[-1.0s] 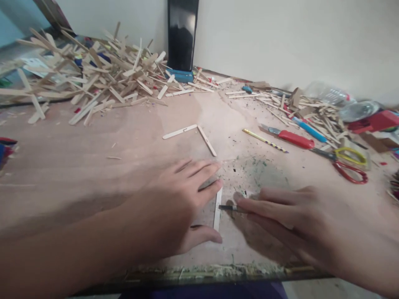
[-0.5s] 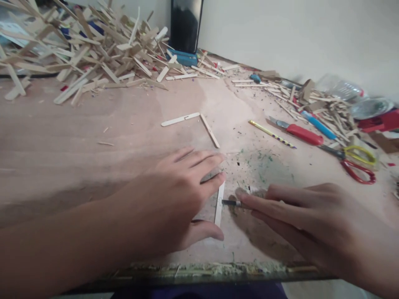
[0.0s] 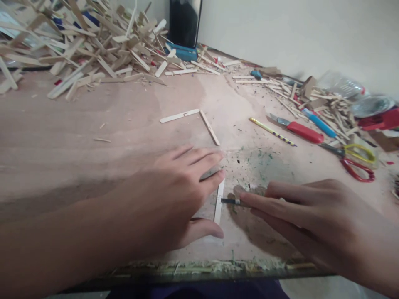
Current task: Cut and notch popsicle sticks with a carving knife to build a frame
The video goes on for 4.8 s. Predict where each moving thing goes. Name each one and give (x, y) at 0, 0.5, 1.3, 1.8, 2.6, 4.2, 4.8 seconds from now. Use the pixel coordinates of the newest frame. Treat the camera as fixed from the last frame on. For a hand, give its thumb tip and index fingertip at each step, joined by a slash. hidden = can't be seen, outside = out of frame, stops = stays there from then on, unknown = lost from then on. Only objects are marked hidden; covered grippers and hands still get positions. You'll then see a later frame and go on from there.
right hand: (262, 222)/(249, 210) (267, 221)/(244, 208) (287, 226)/(238, 198) (279, 218)/(243, 199) (275, 209)/(241, 194) (271, 224)/(243, 207) (278, 218)/(243, 199)

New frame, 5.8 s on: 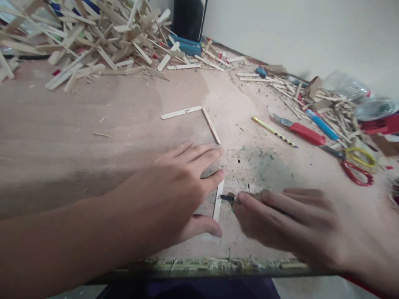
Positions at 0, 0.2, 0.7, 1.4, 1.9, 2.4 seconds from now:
right hand: (253, 212)/(239, 197) (247, 212)/(240, 199) (247, 209)/(239, 195) (245, 209)/(240, 196) (243, 205)/(236, 193) (257, 223)/(236, 201)

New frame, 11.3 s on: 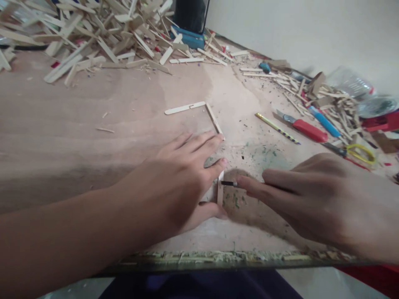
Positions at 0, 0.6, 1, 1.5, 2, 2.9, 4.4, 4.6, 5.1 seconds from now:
carving knife: (239, 184) (240, 184) (241, 184) (240, 183) (239, 186) (241, 186) (245, 188) (247, 182) (247, 177)
popsicle stick: (220, 188) (220, 189) (219, 188) (220, 188) (220, 188) (219, 188) (220, 188) (220, 180) (221, 182)
left hand: (225, 209)/(223, 162) (224, 212)/(221, 162) (223, 215)/(221, 163) (225, 214)/(223, 163) (225, 212)/(223, 162) (224, 215)/(223, 162) (228, 216)/(225, 177) (218, 197)/(224, 167) (219, 204)/(225, 163)
right hand: (280, 203)/(232, 181) (269, 193)/(243, 181) (270, 198)/(243, 184) (270, 196)/(247, 191) (274, 204)/(237, 190) (265, 197)/(240, 181) (254, 192)/(238, 185) (261, 186)/(240, 183) (260, 182)/(239, 178)

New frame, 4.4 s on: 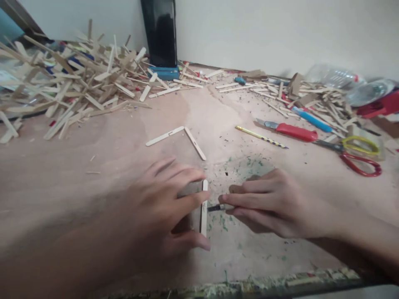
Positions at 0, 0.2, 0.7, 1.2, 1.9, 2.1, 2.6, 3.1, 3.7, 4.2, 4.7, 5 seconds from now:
carving knife: (227, 207) (228, 201) (228, 195) (230, 198) (231, 199) (228, 203) (226, 205) (229, 203) (226, 205) (229, 200) (226, 202) (229, 199)
popsicle stick: (204, 209) (205, 200) (208, 202) (208, 203) (207, 203) (208, 203) (207, 204) (208, 203) (206, 203) (206, 204) (208, 203) (209, 202)
left hand: (213, 240)/(209, 196) (203, 220)/(207, 187) (206, 227)/(209, 181) (203, 226)/(210, 183) (203, 227)/(210, 182) (202, 223)/(210, 181) (202, 226)/(210, 183) (202, 225)/(209, 183) (203, 227)/(209, 182) (202, 226)/(208, 182) (201, 223)/(210, 182) (195, 205)/(208, 183)
right hand: (235, 211)/(220, 204) (241, 203)/(222, 202) (240, 200)/(221, 196) (242, 201)/(225, 201) (241, 200)/(224, 201) (240, 206)/(223, 206) (237, 211)/(221, 206) (240, 208)/(225, 209) (239, 212)/(220, 205) (235, 205)/(218, 205) (235, 206)/(216, 205) (236, 202)/(222, 204)

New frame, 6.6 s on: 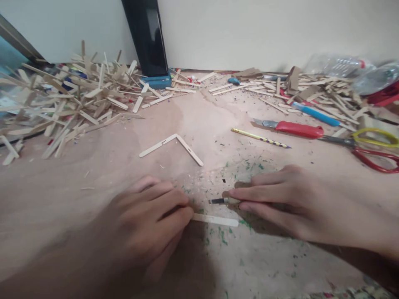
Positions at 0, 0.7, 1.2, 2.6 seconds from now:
carving knife: (230, 200) (230, 217) (230, 217) (226, 217)
left hand: (181, 211)/(187, 226) (183, 222)/(184, 229) (182, 224)/(191, 227) (189, 224)/(192, 227)
right hand: (240, 204)/(222, 203) (246, 221)/(229, 222) (246, 220)/(229, 220) (241, 229)/(226, 222)

